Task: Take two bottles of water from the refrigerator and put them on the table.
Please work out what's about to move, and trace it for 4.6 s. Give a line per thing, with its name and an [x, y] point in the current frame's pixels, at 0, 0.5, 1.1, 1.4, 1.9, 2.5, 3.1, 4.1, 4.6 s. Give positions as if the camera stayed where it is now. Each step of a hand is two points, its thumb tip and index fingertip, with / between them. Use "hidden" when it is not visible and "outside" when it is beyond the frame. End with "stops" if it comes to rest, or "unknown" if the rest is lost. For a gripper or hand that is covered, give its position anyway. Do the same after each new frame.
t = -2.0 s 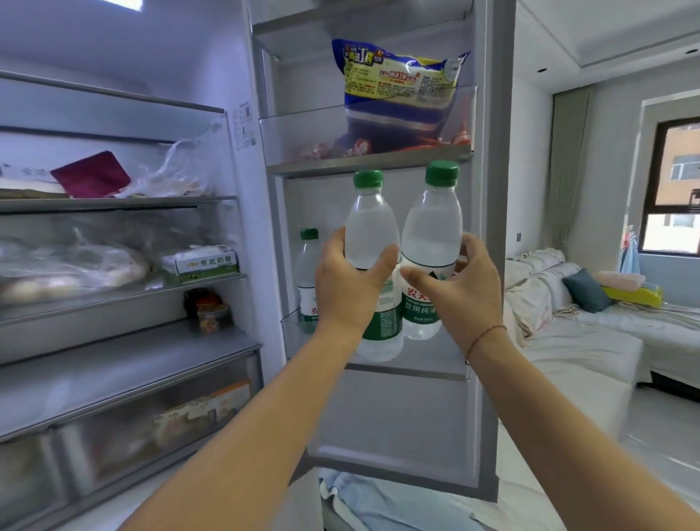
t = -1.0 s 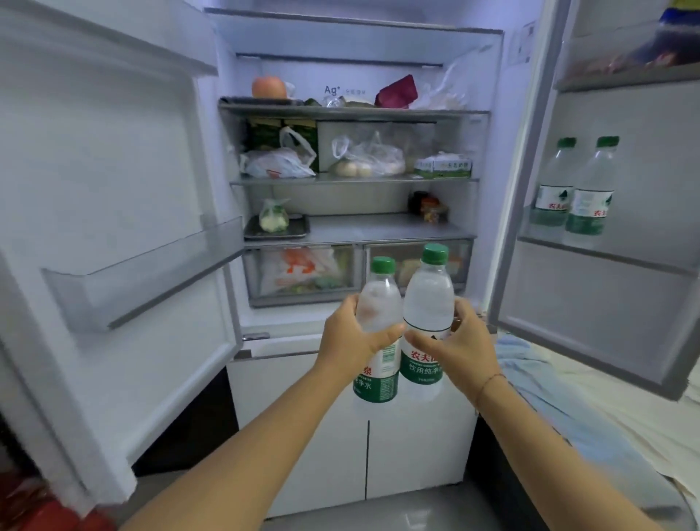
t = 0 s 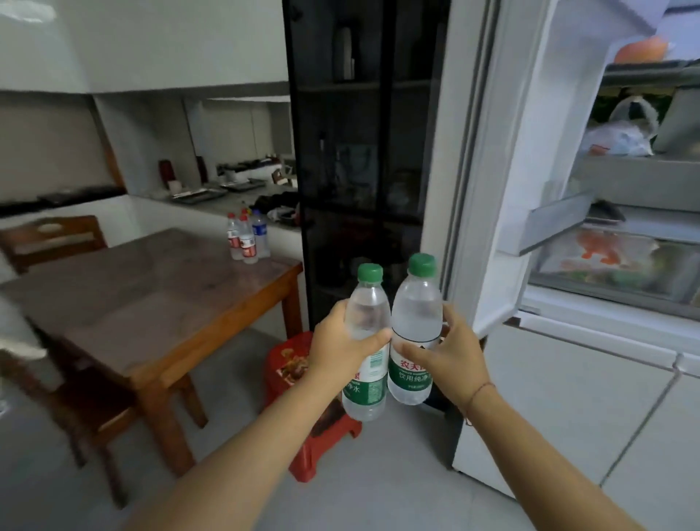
green-capped water bottle: [366, 342] [259, 272] [251, 237] [250, 234] [252, 234] [257, 238] stops
green-capped water bottle: [416, 330] [287, 260] [271, 227] [267, 224] [266, 225] [270, 231] stops
left hand: [390, 330]/[366, 305] [274, 264]/[260, 250] [262, 229]/[250, 223] [257, 228]/[249, 222] [257, 229]/[250, 226] [261, 232]/[252, 229] [268, 230]/[258, 228] [258, 238]/[245, 228] [242, 257]/[233, 250]
right hand: [392, 342]/[416, 307] [270, 268]/[293, 246] [261, 234]/[272, 218] [258, 230]/[267, 218] [258, 229]/[270, 222] [263, 234]/[272, 230] [265, 234]/[268, 229] [274, 229]/[291, 221] [256, 242]/[275, 230]

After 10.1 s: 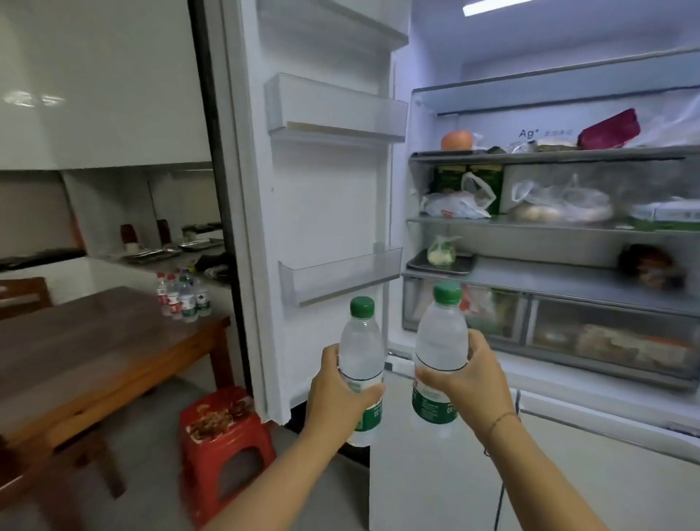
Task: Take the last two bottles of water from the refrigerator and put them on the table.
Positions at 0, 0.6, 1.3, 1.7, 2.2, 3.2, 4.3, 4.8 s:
green-capped water bottle: [362, 370] [137, 371] [109, 322] [126, 295] [162, 289] [190, 303] [199, 306] [199, 306]
green-capped water bottle: [441, 357] [193, 354] [150, 304] [159, 289] [190, 280] [212, 293] stops
left hand: [386, 388]/[355, 350] [164, 378]/[132, 358] [126, 324]/[101, 314] [136, 298]/[120, 287] [169, 289]/[158, 281] [194, 296]/[184, 292] [194, 305]/[188, 312] [188, 300]/[180, 299]
right hand: [414, 369]/[442, 333] [169, 367]/[195, 334] [130, 308]/[152, 290] [141, 290]/[160, 277] [176, 282]/[190, 270] [200, 293]/[211, 283] [207, 294]/[226, 285] [205, 288]/[219, 281]

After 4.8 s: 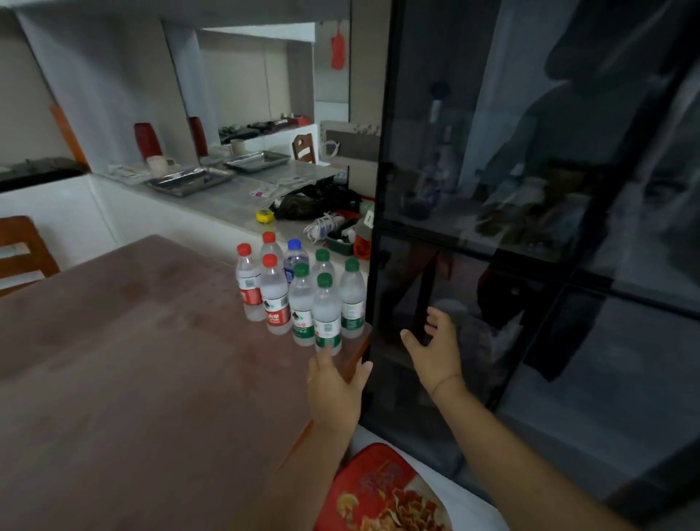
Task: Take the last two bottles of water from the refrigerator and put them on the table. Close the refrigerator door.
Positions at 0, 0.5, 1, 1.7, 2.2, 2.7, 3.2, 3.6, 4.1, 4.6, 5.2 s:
left hand: [368, 362]/[333, 344] outside/[406, 480] unknown
right hand: [404, 329]/[426, 307] outside unknown

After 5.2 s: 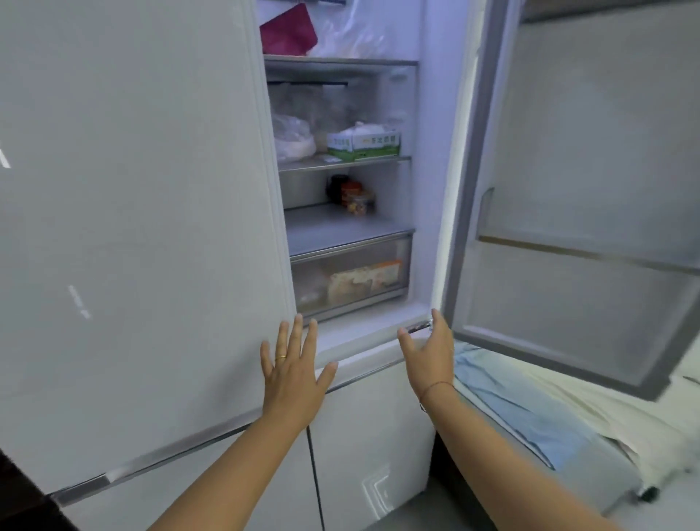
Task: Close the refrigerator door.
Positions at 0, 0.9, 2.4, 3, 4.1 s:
white right refrigerator door: [585, 153] [585, 153] [585, 150] [405, 157] [394, 155]
left hand: [333, 359]/[311, 315] outside/[671, 256] [588, 314]/[510, 239] [383, 277]/[326, 225] [298, 259]/[284, 197]
right hand: [402, 327]/[433, 306] outside [609, 351]/[633, 332] [364, 317]/[384, 269] [322, 316]/[329, 262]

